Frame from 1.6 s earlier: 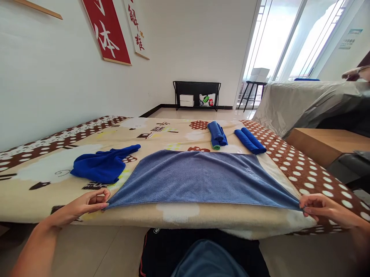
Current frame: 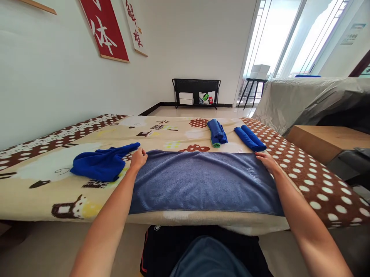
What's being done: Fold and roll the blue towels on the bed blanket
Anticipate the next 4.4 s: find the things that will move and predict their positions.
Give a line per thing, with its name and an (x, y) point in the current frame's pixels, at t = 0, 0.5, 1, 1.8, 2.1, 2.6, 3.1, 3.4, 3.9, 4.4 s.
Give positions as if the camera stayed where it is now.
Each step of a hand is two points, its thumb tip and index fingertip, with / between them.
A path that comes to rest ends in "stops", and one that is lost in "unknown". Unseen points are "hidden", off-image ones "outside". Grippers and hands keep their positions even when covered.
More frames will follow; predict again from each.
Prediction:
right hand: (256, 155)/(253, 154) (252, 159)/(253, 153) (252, 159)/(252, 155) (244, 159)/(245, 155) (229, 184)/(223, 171) (237, 214)/(228, 203) (242, 216)/(234, 211) (269, 210)/(265, 208) (290, 206)/(297, 212) (293, 208)/(298, 218)

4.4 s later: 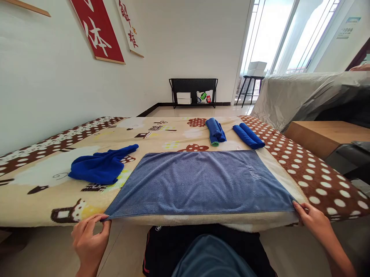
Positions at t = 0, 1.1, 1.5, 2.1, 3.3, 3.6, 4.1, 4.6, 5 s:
left hand: (106, 219)/(107, 216) (168, 193)/(174, 184) (194, 210)/(199, 194) (203, 198)/(206, 185) (172, 197)/(172, 184) (182, 187)/(187, 178) (162, 159)/(158, 155) (160, 158)/(157, 155) (174, 159)/(172, 155)
right hand: (292, 203)/(298, 214) (235, 189)/(232, 178) (224, 201)/(217, 194) (207, 209)/(202, 196) (215, 189)/(214, 176) (195, 210)/(187, 195) (181, 197)/(178, 186) (184, 202)/(179, 191) (189, 203)/(188, 201)

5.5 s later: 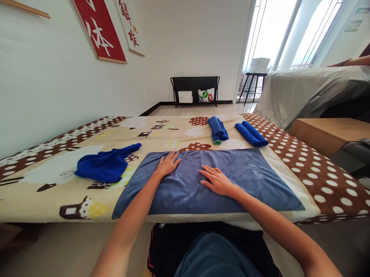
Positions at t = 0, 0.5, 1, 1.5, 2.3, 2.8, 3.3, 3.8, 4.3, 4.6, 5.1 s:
left hand: (180, 160)/(178, 153) (177, 155)/(175, 150) (186, 158)/(183, 152) (163, 156)/(157, 153) (187, 170)/(186, 162) (184, 170)/(183, 162) (146, 180)/(141, 174) (166, 187)/(165, 177) (191, 192)/(191, 180) (145, 196)/(143, 185) (140, 194)/(137, 185)
right hand: (202, 183)/(199, 172) (214, 162)/(214, 154) (222, 158)/(221, 152) (247, 154)/(248, 150) (211, 188)/(210, 174) (189, 200)/(186, 185) (249, 178)/(247, 170) (231, 183)/(231, 174) (215, 188)/(212, 179) (253, 188)/(250, 179) (276, 191)/(274, 180)

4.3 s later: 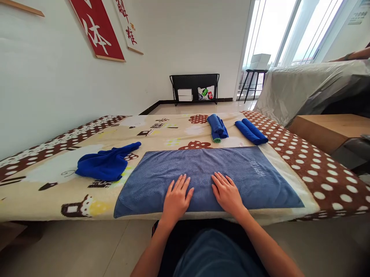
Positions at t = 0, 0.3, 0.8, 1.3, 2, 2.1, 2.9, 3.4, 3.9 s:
left hand: (190, 189)/(190, 178) (145, 194)/(143, 183) (140, 192)/(137, 183) (160, 176)/(154, 169) (167, 158)/(164, 153) (164, 156)/(160, 152) (197, 157)/(197, 151) (167, 155)/(164, 151) (156, 155)/(150, 152)
right hand: (214, 186)/(211, 176) (252, 185)/(249, 176) (275, 188)/(274, 177) (251, 169)/(253, 161) (235, 156)/(235, 151) (240, 151)/(241, 148) (207, 157)/(207, 151) (240, 152)/(239, 148) (250, 151)/(251, 148)

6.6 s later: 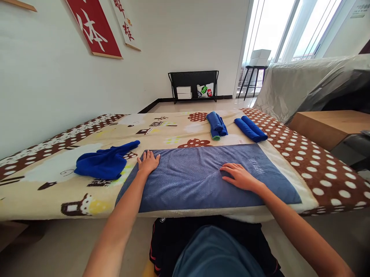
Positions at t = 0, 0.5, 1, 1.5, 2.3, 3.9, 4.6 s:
gray-blue towel with white lettering: (204, 176) (204, 176) (204, 176) (204, 176) (204, 176) (203, 142) (199, 130)
left hand: (159, 155)/(153, 151) (183, 160)/(182, 153) (193, 150)/(189, 146) (203, 149)/(202, 145) (203, 144)/(203, 146) (126, 91)/(131, 89) (141, 135)/(134, 124)
right hand: (224, 178)/(219, 171) (235, 170)/(235, 162) (195, 226)/(190, 203) (219, 219)/(215, 211) (209, 211)/(207, 220) (287, 89)/(278, 85) (273, 125)/(276, 117)

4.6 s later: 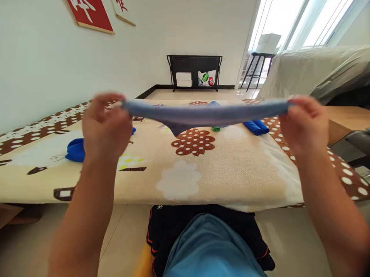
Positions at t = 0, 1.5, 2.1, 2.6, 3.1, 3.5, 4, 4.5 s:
gray-blue towel with white lettering: (202, 115) (205, 167) (205, 164) (206, 164) (206, 166) stops
left hand: (134, 118)/(125, 105) (179, 148)/(175, 152) (178, 133)/(178, 133) (178, 134)/(177, 134) (180, 137)/(178, 140) (195, 139)/(195, 133) (191, 143)/(191, 138) (181, 162)/(182, 154)
right hand: (285, 114)/(290, 105) (232, 146)/(233, 144) (226, 134)/(226, 132) (231, 131)/(231, 133) (230, 138)/(232, 139) (212, 137)/(212, 131) (211, 159)/(209, 149) (258, 200)/(251, 198)

